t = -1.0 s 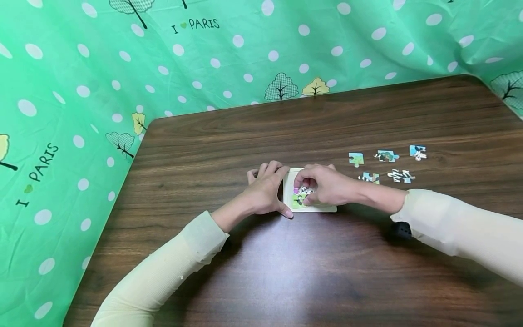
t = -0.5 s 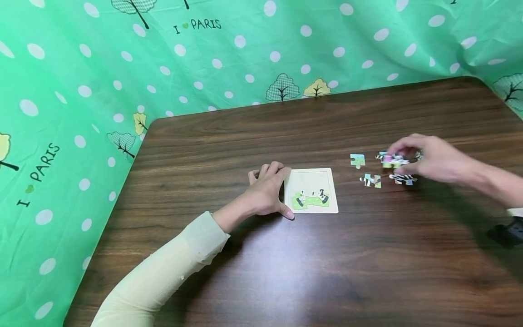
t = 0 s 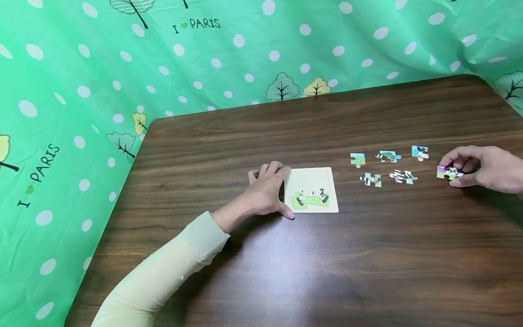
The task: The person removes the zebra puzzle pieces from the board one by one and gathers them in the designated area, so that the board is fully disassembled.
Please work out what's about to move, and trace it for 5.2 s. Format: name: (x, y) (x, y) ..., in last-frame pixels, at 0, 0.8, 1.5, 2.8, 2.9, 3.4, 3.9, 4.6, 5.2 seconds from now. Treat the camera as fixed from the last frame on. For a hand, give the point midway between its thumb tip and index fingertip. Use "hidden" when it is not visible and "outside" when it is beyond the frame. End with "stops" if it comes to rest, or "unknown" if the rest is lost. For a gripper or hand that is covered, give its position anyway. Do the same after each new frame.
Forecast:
green and black corner puzzle piece: (322, 198) (322, 198) (324, 198) (323, 200) (323, 200) (322, 202) (336, 191) (383, 200) (383, 198)
right hand: (457, 173) (337, 187) (329, 203) (327, 206) (327, 206) (328, 208) (344, 195) (389, 200) (320, 201)

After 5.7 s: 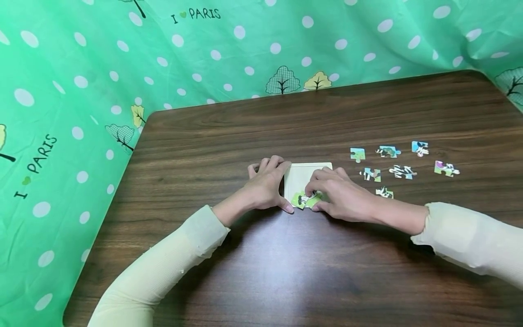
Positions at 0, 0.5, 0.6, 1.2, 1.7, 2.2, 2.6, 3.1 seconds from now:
wide green edge puzzle piece: (312, 200) (314, 203) (314, 203) (400, 188) (423, 191) stops
right hand: (319, 206) (322, 207) (322, 208) (406, 192) (390, 181) (304, 206) (308, 206) unknown

